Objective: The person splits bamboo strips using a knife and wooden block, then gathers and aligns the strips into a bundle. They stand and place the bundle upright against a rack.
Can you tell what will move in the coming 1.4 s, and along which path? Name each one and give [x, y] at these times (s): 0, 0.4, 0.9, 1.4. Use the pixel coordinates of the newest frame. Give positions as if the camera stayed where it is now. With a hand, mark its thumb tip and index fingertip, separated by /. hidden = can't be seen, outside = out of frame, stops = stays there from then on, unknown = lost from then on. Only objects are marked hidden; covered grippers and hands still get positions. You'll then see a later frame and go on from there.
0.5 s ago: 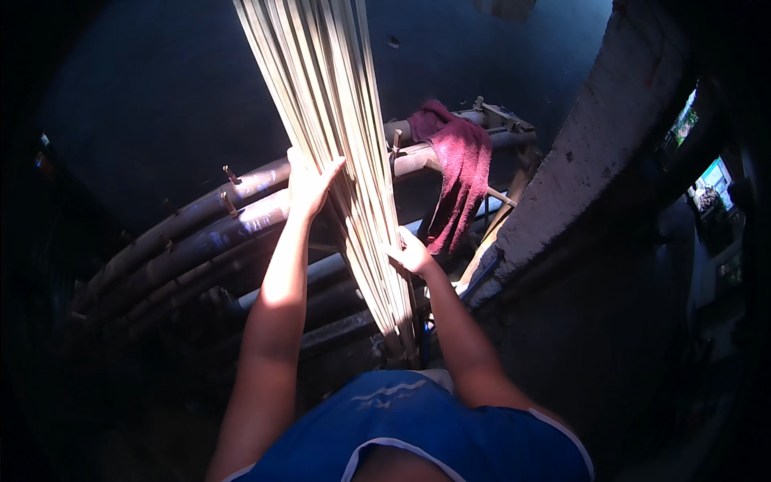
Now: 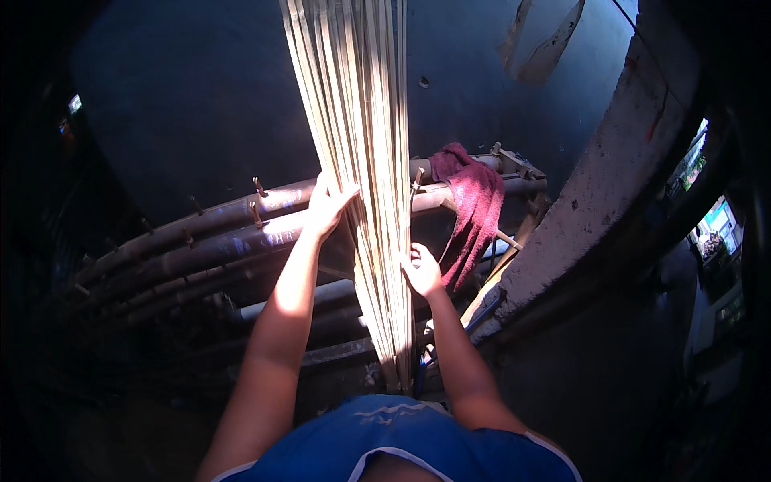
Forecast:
bundle of long bamboo strips: [373, 187] [370, 183] [365, 177] [362, 174]
right hand: [400, 257]/[411, 247] [342, 147]/[353, 141] [330, 96]/[338, 96] [326, 104]/[339, 105]

